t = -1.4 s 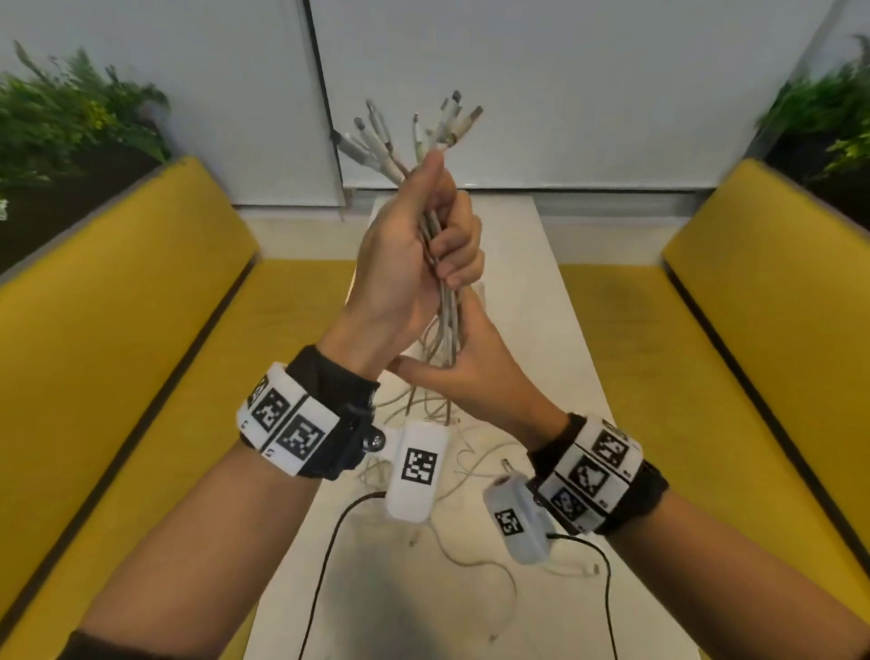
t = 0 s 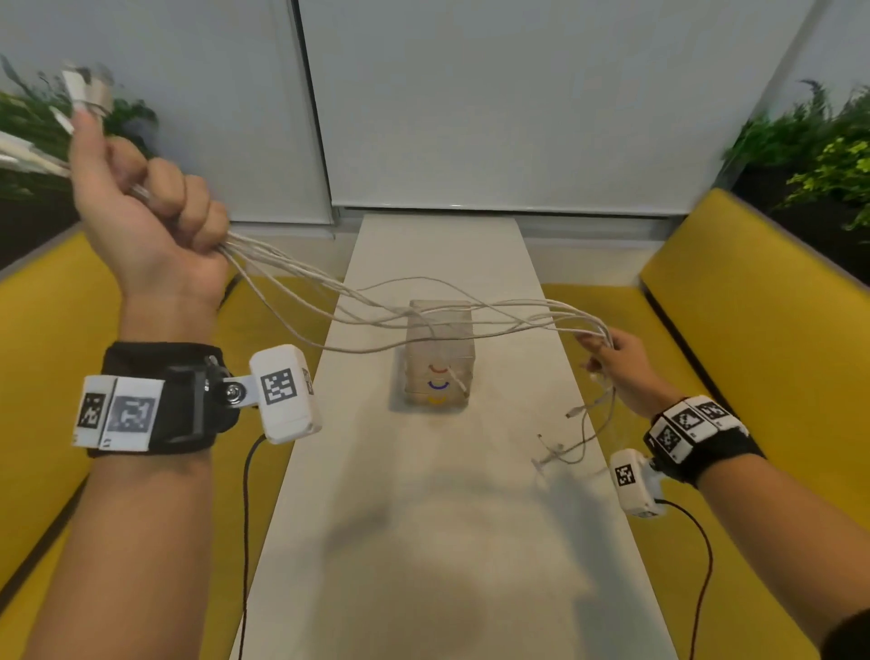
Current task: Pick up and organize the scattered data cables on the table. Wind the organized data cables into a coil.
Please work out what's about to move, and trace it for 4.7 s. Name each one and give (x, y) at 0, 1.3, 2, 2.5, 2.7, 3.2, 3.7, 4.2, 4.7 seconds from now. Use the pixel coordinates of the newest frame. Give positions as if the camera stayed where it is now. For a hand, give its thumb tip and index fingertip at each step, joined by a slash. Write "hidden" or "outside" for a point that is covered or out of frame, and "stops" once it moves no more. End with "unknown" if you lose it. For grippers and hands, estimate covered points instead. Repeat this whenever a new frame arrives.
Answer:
bundle of white data cables: (367, 306) (471, 368) (491, 361) (497, 406) (492, 372) (454, 372) (497, 411) (479, 406) (473, 391)
left hand: (113, 130)/(128, 198) (476, 284)/(450, 322) (381, 289)/(359, 324) (453, 308)/(434, 338) (493, 308)/(472, 338) (448, 281)/(450, 305) (504, 372)/(490, 421) (492, 402)/(487, 423) (449, 329)/(474, 358)
right hand: (576, 336)/(571, 342) (432, 398)/(446, 392) (662, 399)/(685, 411) (561, 435)/(571, 347) (474, 399)/(480, 371) (464, 387)/(454, 399) (477, 440)/(503, 440) (484, 393)/(500, 417) (466, 374)/(466, 408)

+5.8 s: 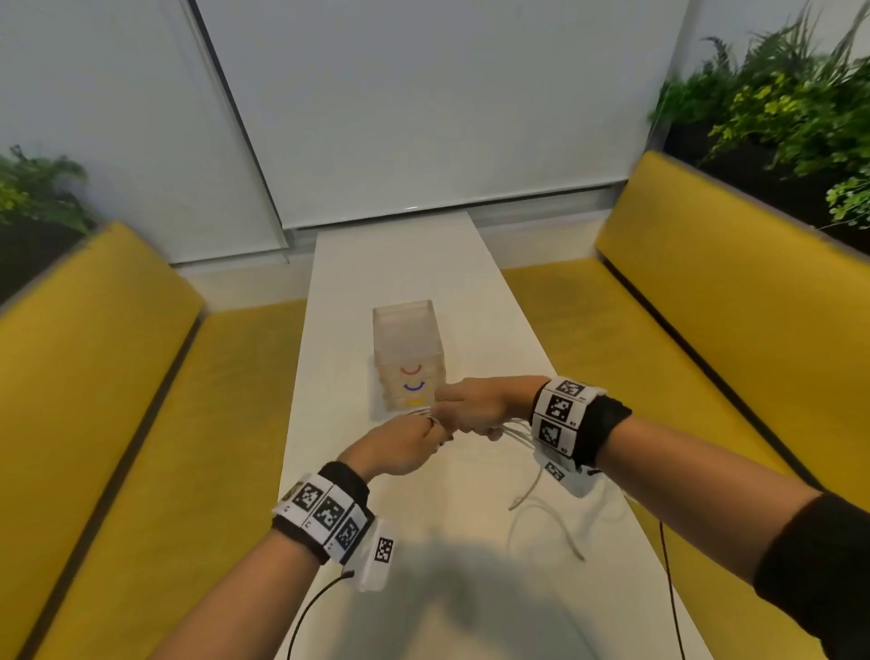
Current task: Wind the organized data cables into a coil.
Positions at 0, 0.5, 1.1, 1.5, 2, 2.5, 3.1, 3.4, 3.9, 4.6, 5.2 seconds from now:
bundle of white data cables: (435, 419) (419, 409) (416, 389) (405, 372) (422, 369) (441, 412) (412, 380) (410, 381) (408, 374) (417, 401) (419, 380)
left hand: (445, 425)/(445, 445) (417, 371)/(430, 414) (403, 352)/(419, 372) (391, 306)/(410, 342) (437, 332)/(436, 382) (478, 442)/(452, 469) (447, 387)/(443, 415) (443, 393)/(436, 420) (425, 367)/(444, 368) (430, 366)/(441, 386) (423, 323)/(435, 351)
right hand: (439, 411)/(452, 431) (430, 381)/(436, 387) (426, 376)/(427, 377) (399, 406)/(411, 428) (407, 419)/(416, 445) (450, 379)/(471, 386) (437, 348)/(441, 365) (429, 372)/(436, 376) (435, 368)/(436, 376) (430, 400)/(417, 391) (412, 421)/(425, 454)

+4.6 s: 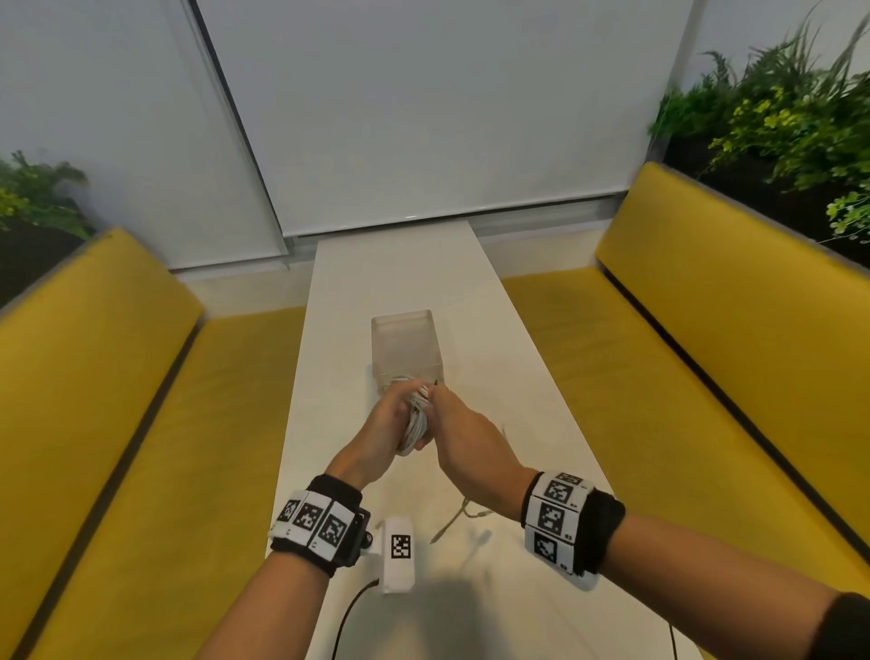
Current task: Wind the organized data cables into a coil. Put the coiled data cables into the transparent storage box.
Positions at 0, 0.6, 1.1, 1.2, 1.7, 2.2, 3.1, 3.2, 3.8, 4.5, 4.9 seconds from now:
bundle of white data cables: (415, 416) (417, 395) (450, 450) (452, 463) (443, 433) (450, 396) (454, 335) (448, 334) (407, 352) (363, 411) (350, 406)
left hand: (428, 380)/(440, 401) (421, 337)/(434, 366) (472, 470)/(452, 488) (471, 498)/(449, 512) (475, 471)/(470, 454) (481, 441)/(460, 416) (457, 358)/(472, 347) (451, 353)/(474, 350) (401, 353)/(403, 351) (353, 413)/(352, 432) (339, 403)/(337, 421)
right hand: (428, 415)/(416, 406) (410, 436)/(423, 470) (465, 469)/(446, 471) (469, 458)/(451, 468) (420, 409)/(419, 433) (460, 370)/(462, 403) (478, 334)/(464, 353) (471, 337)/(459, 356) (423, 366)/(396, 370) (431, 394)/(426, 403) (398, 385)/(399, 390)

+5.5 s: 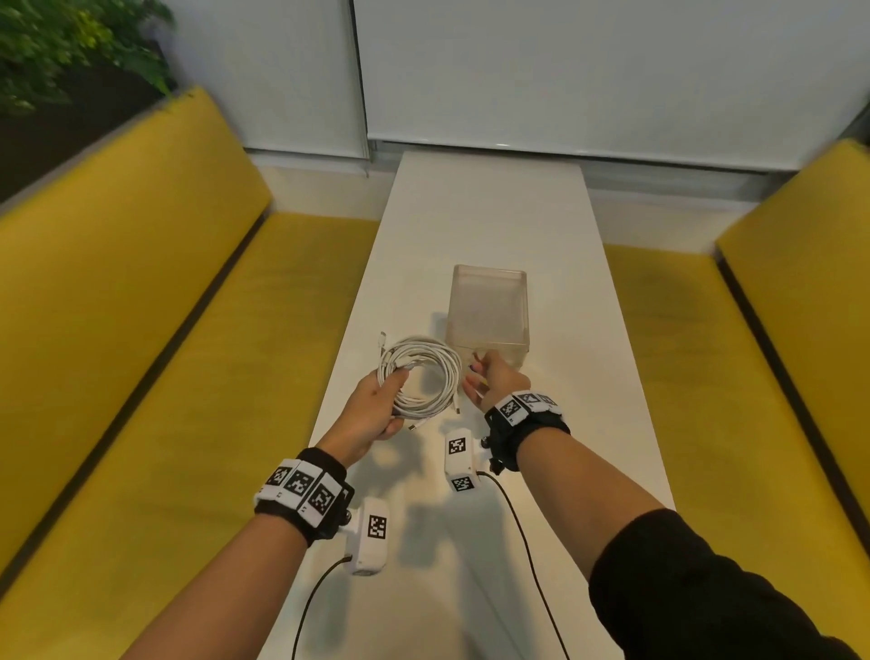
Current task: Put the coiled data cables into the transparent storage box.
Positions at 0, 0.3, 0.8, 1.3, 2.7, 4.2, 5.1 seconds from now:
bundle of white data cables: (420, 376) (429, 342) (495, 370) (495, 374) (500, 358) (491, 352) (494, 350)
clear storage box drawer with red handle: (487, 324) (488, 348) (494, 357) (494, 359) (494, 350) stops
left hand: (404, 369)/(406, 386) (413, 335)/(408, 340) (461, 385)/(477, 366) (490, 403)/(481, 381) (504, 378)/(509, 363) (474, 388)/(476, 386) (474, 366)/(478, 347)
right hand: (478, 358)/(476, 359) (477, 386)/(475, 388) (485, 401)/(481, 397) (493, 406)/(487, 393) (491, 404)/(482, 397) (488, 390)/(482, 389) (484, 385)/(478, 385)

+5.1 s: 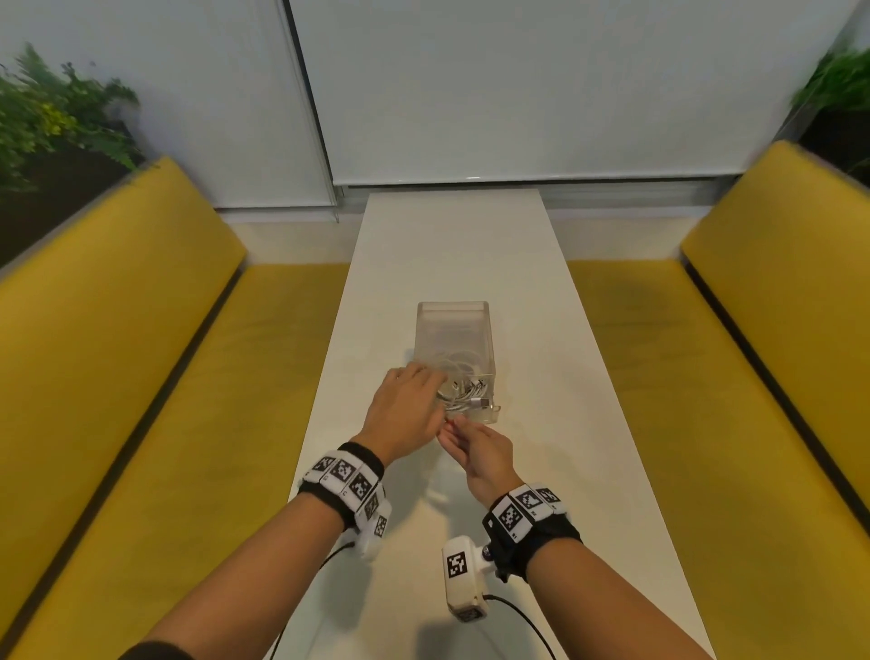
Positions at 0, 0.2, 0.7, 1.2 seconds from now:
left hand: (441, 403)/(444, 383) (463, 420)/(469, 405) (466, 409)/(479, 390) (466, 394)/(469, 385)

